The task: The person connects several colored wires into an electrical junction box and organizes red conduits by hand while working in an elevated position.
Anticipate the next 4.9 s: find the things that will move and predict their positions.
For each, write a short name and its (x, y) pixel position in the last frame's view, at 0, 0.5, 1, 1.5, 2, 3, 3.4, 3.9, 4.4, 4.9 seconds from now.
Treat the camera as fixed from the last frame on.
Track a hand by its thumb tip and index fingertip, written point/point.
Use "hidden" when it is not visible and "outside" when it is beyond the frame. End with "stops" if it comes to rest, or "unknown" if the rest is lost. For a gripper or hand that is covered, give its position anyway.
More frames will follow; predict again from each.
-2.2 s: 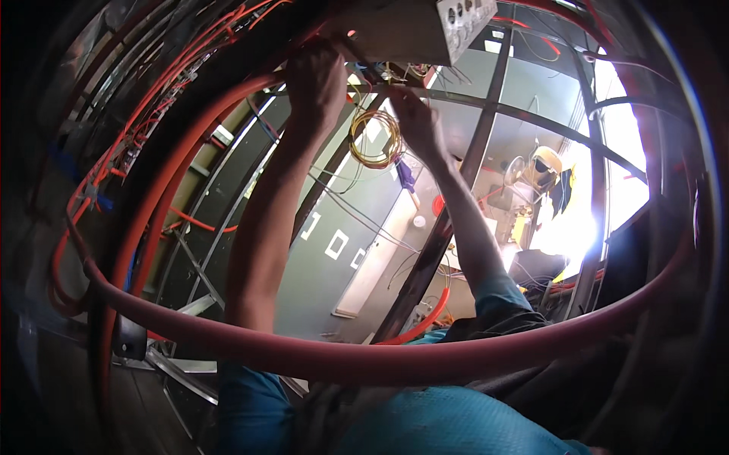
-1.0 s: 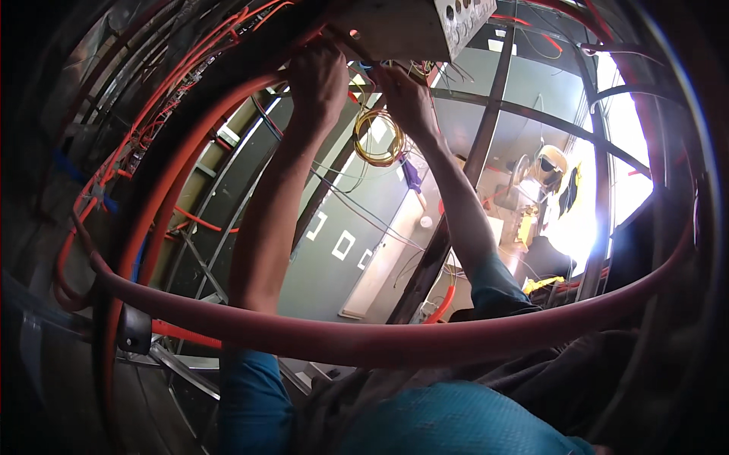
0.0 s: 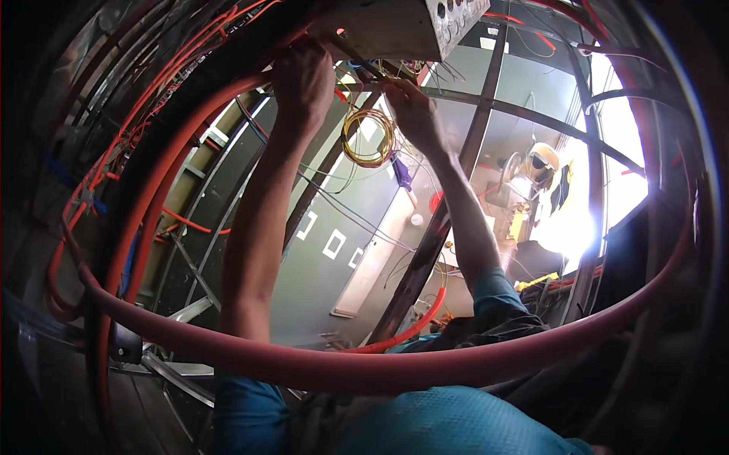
thin hacksaw blade: (359, 59) (349, 53) (335, 51) (346, 47) (343, 46) (364, 58) (362, 57) (351, 45) (348, 47) (354, 57)
right hand: (391, 88)/(389, 82) (380, 80)/(379, 74) (368, 78)/(364, 69) (372, 73)/(368, 68) (371, 71)/(365, 69) (399, 90)/(395, 82) (393, 89)/(391, 84) (379, 75)/(380, 73) stops

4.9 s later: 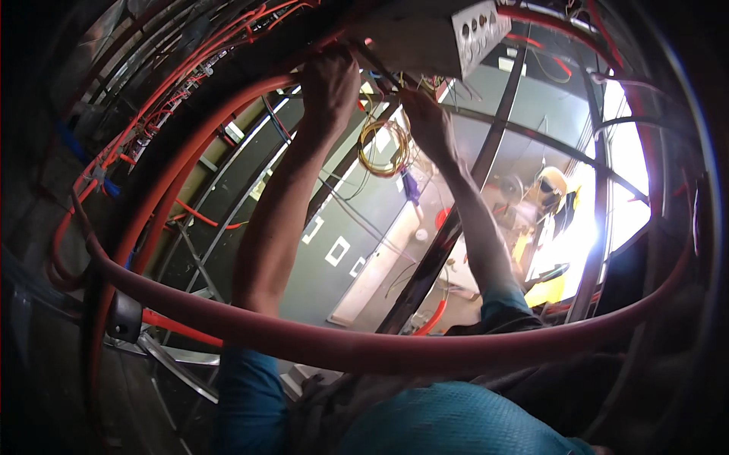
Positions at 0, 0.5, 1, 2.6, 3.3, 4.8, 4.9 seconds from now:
thin hacksaw blade: (380, 67) (384, 74) (369, 62) (380, 74) (394, 72) (386, 69) (382, 65)
left hand: (345, 59)/(340, 55) (346, 60)/(339, 51) (345, 62)/(339, 56) (341, 60)/(339, 61) (367, 61)/(352, 62) (352, 60)/(344, 63) (357, 57)/(350, 60)
right hand: (406, 90)/(401, 86) (406, 97)/(402, 91) (402, 96)/(401, 93) (406, 107)/(405, 101) (419, 104)/(417, 98) (417, 105)/(414, 99) (423, 104)/(419, 96)

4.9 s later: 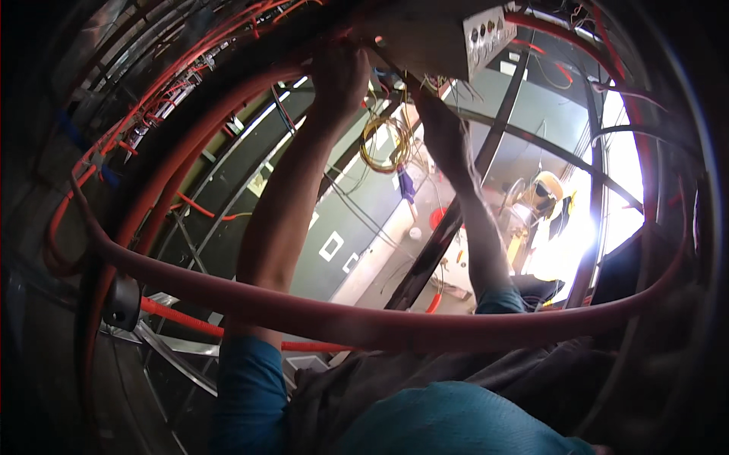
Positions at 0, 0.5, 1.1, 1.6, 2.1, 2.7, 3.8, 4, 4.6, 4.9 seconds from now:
thin hacksaw blade: (390, 61) (402, 69) (389, 62) (386, 57) (390, 56) (383, 48) (394, 69) stops
left hand: (365, 53)/(358, 55) (367, 56)/(360, 57) (364, 57)/(357, 53) (361, 49)/(351, 42) (354, 46)/(354, 38) (353, 44)/(356, 39) (345, 49)/(346, 42) (353, 47)/(356, 40) stops
right hand: (428, 103)/(425, 95) (442, 107)/(435, 99) (419, 93)/(417, 85) (412, 90)/(413, 86) (408, 89)/(410, 78) (408, 82)/(401, 73) (420, 102)/(418, 95) (415, 105)/(415, 101) stops

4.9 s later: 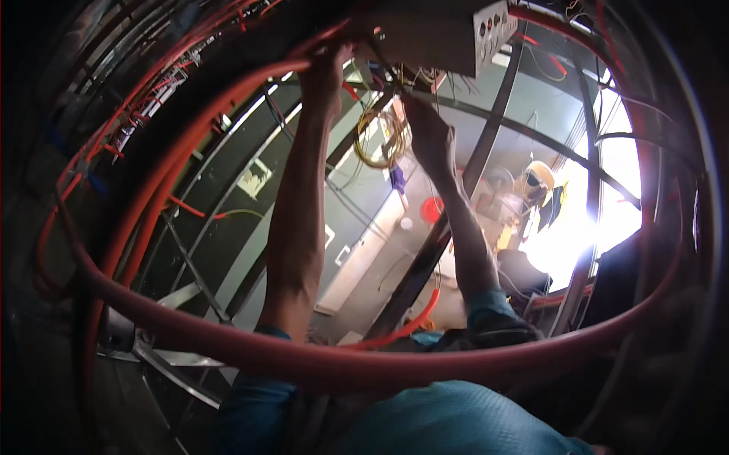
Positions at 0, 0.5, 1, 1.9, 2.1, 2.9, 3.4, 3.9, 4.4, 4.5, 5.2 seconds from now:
thin hacksaw blade: (386, 67) (391, 65) (385, 65) (422, 83) (394, 58) (383, 44) (383, 53) (399, 100) (387, 51) (383, 50) (410, 97)
left hand: (343, 38)/(344, 32) (348, 40)/(349, 36) (351, 40)/(352, 35) (359, 39)/(358, 33) (349, 41)/(347, 31) (349, 41)/(349, 31) (354, 34)/(354, 28) (347, 37)/(348, 29) stops
right hand: (411, 105)/(409, 98) (413, 102)/(411, 94) (409, 107)/(409, 97) (442, 136)/(440, 124) (417, 90)/(416, 83) (408, 83)/(399, 64) (422, 109)/(417, 103) (427, 138)/(425, 130) (414, 83)/(413, 84) (412, 81)/(412, 82) (434, 137)/(429, 130)

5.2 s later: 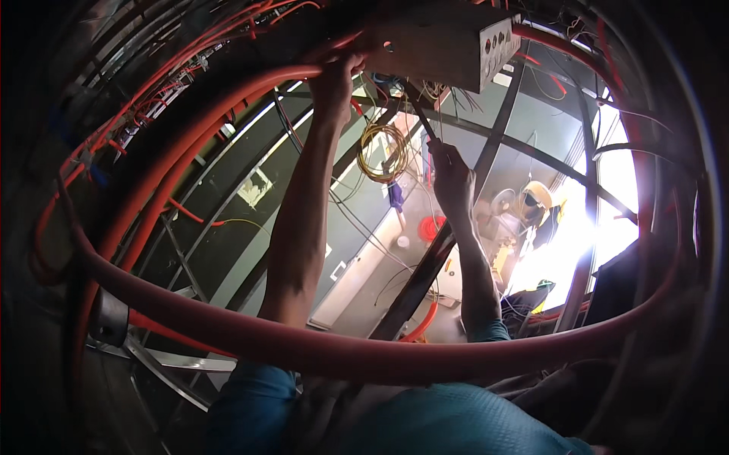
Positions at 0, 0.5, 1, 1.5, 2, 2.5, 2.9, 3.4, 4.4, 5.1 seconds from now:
thin hacksaw blade: (419, 111) (412, 74) (411, 79) (399, 70) (402, 66) (389, 55) (380, 61) (401, 97) (389, 71) (392, 62)
right hand: (440, 152)/(435, 145) (438, 122)/(436, 114) (432, 125)/(431, 116) (425, 103)/(422, 100) (418, 103)/(415, 95) (413, 90)/(407, 76) (407, 90)/(406, 91) (421, 127)/(414, 118) (411, 104)/(410, 103) (408, 100)/(408, 102)

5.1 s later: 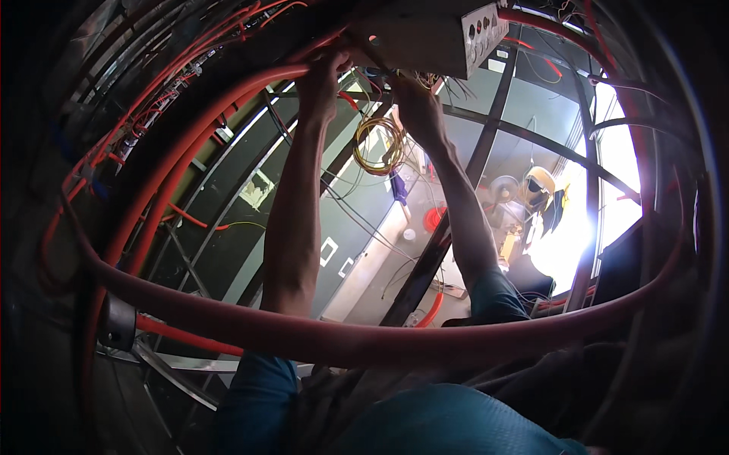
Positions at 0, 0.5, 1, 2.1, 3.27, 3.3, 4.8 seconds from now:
thin hacksaw blade: (372, 56) (375, 57) (376, 72) (384, 66) (394, 81) (391, 75) (361, 59)
right hand: (391, 91)/(392, 94) (388, 86)/(384, 77) (404, 105)/(404, 114) (404, 102)/(404, 106) (421, 135)/(416, 125) (416, 125)/(412, 117) (388, 88)/(383, 88)

